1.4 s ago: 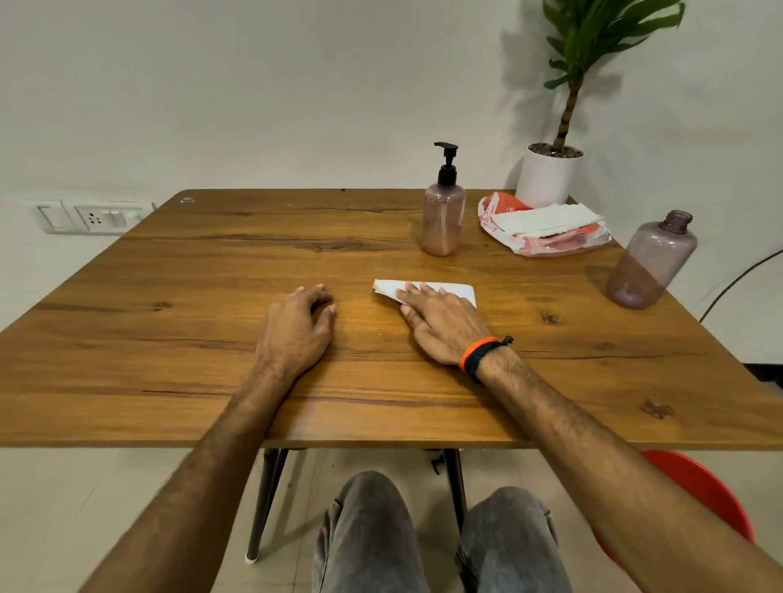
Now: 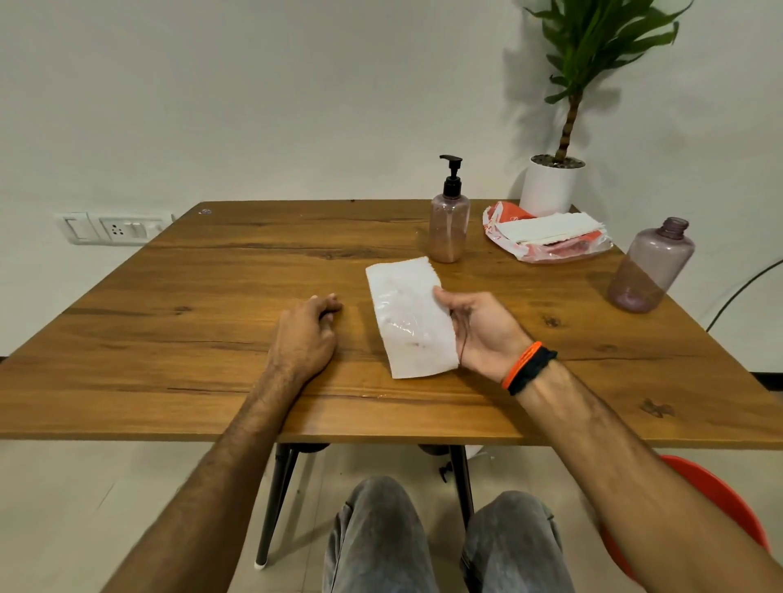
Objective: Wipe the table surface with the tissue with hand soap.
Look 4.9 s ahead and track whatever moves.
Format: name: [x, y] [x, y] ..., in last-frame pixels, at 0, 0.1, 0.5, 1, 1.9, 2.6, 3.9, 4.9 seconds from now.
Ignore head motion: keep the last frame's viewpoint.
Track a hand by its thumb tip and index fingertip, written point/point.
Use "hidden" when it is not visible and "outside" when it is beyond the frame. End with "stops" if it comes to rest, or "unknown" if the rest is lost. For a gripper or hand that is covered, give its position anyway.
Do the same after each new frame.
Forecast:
white paper tissue: [411, 318] [418, 319] [427, 305] [437, 290] [424, 315] [422, 310] [380, 303] [416, 289]
left hand: [327, 315]/[339, 302] [327, 316]/[340, 303] [329, 317]/[342, 303] [344, 303]/[348, 291] [394, 295]/[387, 265] [407, 291]/[378, 267] [322, 321]/[325, 305] [324, 321]/[326, 305]
right hand: [431, 294]/[407, 292] [432, 293]/[410, 289] [432, 305]/[419, 280] [434, 283]/[429, 262] [434, 293]/[428, 285] [420, 302]/[422, 280] [382, 323]/[360, 308] [427, 304]/[406, 290]

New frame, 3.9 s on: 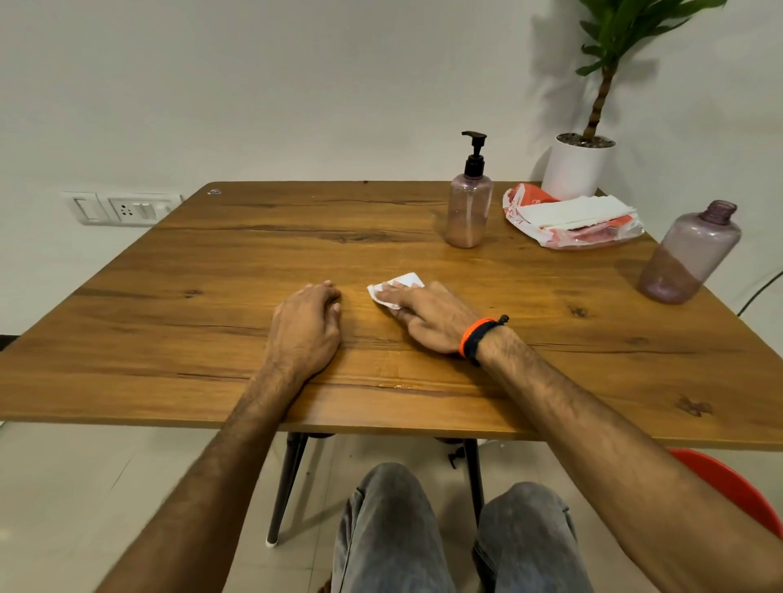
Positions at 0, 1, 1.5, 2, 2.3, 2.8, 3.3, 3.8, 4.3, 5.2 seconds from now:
white paper tissue: [396, 289] [434, 274] [486, 279] [497, 315] [412, 323] [505, 252] [438, 299] [445, 252] [409, 299] [426, 291]
left hand: [336, 306]/[338, 290] [338, 306]/[340, 290] [340, 308]/[339, 292] [337, 308]/[338, 293] [331, 310]/[336, 295] [328, 309]/[338, 293] [328, 310]/[338, 293] [327, 309]/[338, 292] [328, 308]/[338, 293] [369, 283]/[362, 269]
right hand: [398, 309]/[375, 293] [445, 290]/[423, 275] [494, 297]/[472, 276] [488, 335]/[476, 306] [397, 349]/[392, 321] [515, 257]/[496, 259] [422, 326]/[421, 293] [449, 252]/[432, 259] [399, 324]/[394, 306] [424, 281]/[423, 269]

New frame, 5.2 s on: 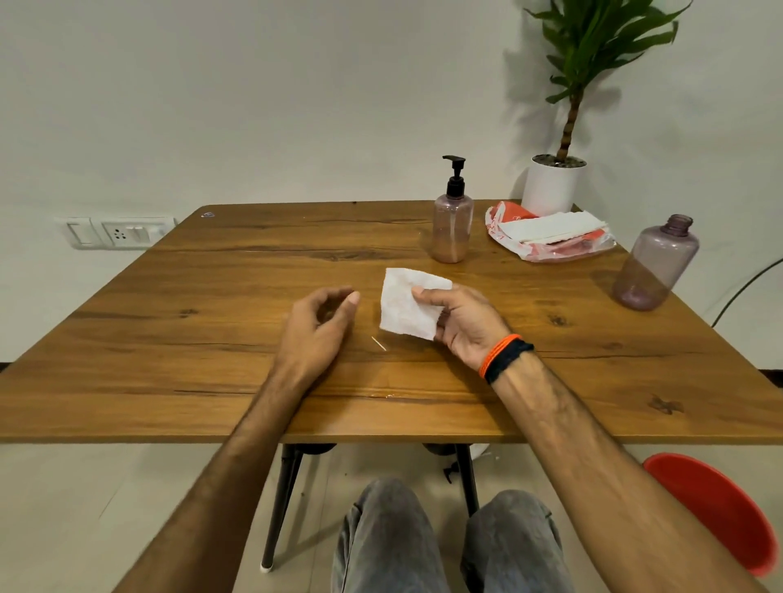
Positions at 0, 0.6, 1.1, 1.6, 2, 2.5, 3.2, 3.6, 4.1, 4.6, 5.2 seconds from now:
white paper tissue: [412, 303] [406, 309] [398, 322] [409, 314] [408, 321] [423, 302] [359, 339] [362, 380] [368, 460] [357, 357] [389, 372]
left hand: [358, 298]/[351, 285] [387, 310]/[366, 288] [368, 321]/[392, 314] [395, 320]/[377, 292] [383, 312]/[383, 269] [331, 325]/[329, 302] [319, 336]/[321, 319] [317, 341]/[322, 322] [317, 346]/[323, 328] stops
right hand: [410, 295]/[409, 283] [413, 312]/[413, 293] [423, 304]/[417, 308] [415, 304]/[424, 283] [427, 272]/[409, 305] [428, 294]/[423, 289] [389, 343]/[358, 326] [401, 377]/[358, 367] [399, 447]/[363, 441] [384, 349]/[356, 341] [415, 371]/[387, 359]

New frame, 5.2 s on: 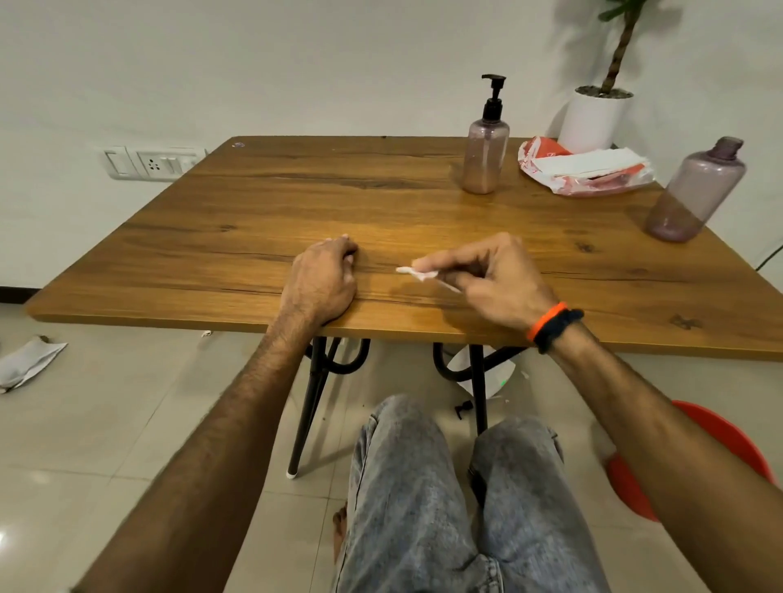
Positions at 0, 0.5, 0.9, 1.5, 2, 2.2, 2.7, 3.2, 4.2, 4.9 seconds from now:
white paper tissue: [420, 274] [380, 314] [409, 255] [425, 285] [422, 344] [456, 277] [444, 340] [432, 305] [530, 246] [614, 255]
right hand: [444, 275]/[419, 260] [413, 310]/[380, 304] [439, 256]/[412, 244] [457, 286]/[429, 273] [463, 342]/[424, 334] [495, 281]/[461, 265] [490, 342]/[447, 329] [470, 312]/[433, 298] [540, 247]/[534, 242] [627, 255]/[623, 250]

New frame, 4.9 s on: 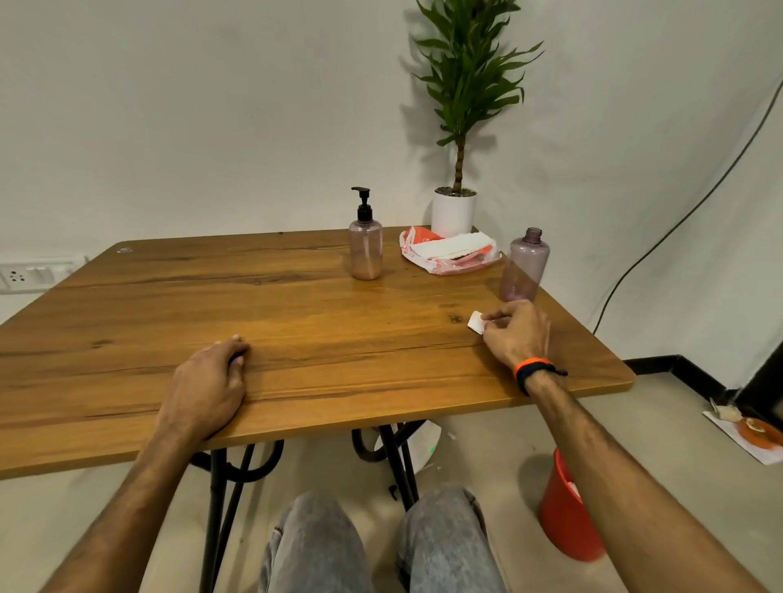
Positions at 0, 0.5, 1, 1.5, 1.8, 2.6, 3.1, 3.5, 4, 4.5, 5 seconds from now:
white paper tissue: hidden hidden hidden [421, 245] [422, 245] [364, 278] [338, 330] [342, 296] [318, 291] [303, 292] [278, 333]
left hand: [241, 361]/[246, 342] [255, 345]/[258, 332] [366, 294]/[363, 283] [391, 297]/[387, 287] [392, 299]/[386, 287] [350, 258]/[353, 273] [328, 304]/[316, 303] [276, 312]/[269, 310] [231, 345]/[230, 344] [227, 341]/[227, 344] [218, 338]/[223, 360]
right hand: [486, 322]/[482, 318] [444, 301]/[443, 292] [436, 253]/[435, 245] [424, 255]/[424, 247] [430, 249]/[429, 249] [396, 293]/[394, 292] [346, 306]/[356, 296] [342, 295]/[345, 289] [335, 288]/[333, 287] [297, 300]/[296, 290] [272, 349]/[264, 332]

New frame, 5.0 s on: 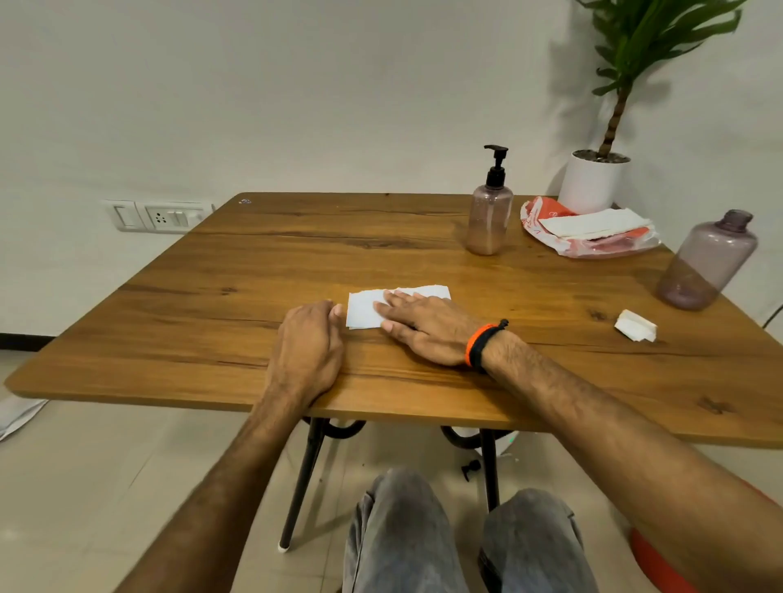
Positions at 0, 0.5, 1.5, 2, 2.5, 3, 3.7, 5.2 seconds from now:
white paper tissue: [391, 304] [394, 354] [419, 260] [385, 270] [398, 268] [392, 261] [484, 264] [464, 375]
left hand: [336, 303]/[336, 325] [332, 302]/[336, 322] [347, 317]/[343, 314] [350, 315]/[347, 305] [350, 316]/[347, 307] [353, 317]/[346, 305] [353, 319]/[346, 307] [353, 321]/[347, 315]
right hand: [386, 321]/[376, 301] [385, 386]/[377, 348] [440, 257]/[422, 241] [402, 277]/[383, 268] [400, 277]/[401, 263] [409, 274]/[401, 263] [508, 283]/[488, 265] [522, 386]/[470, 363]

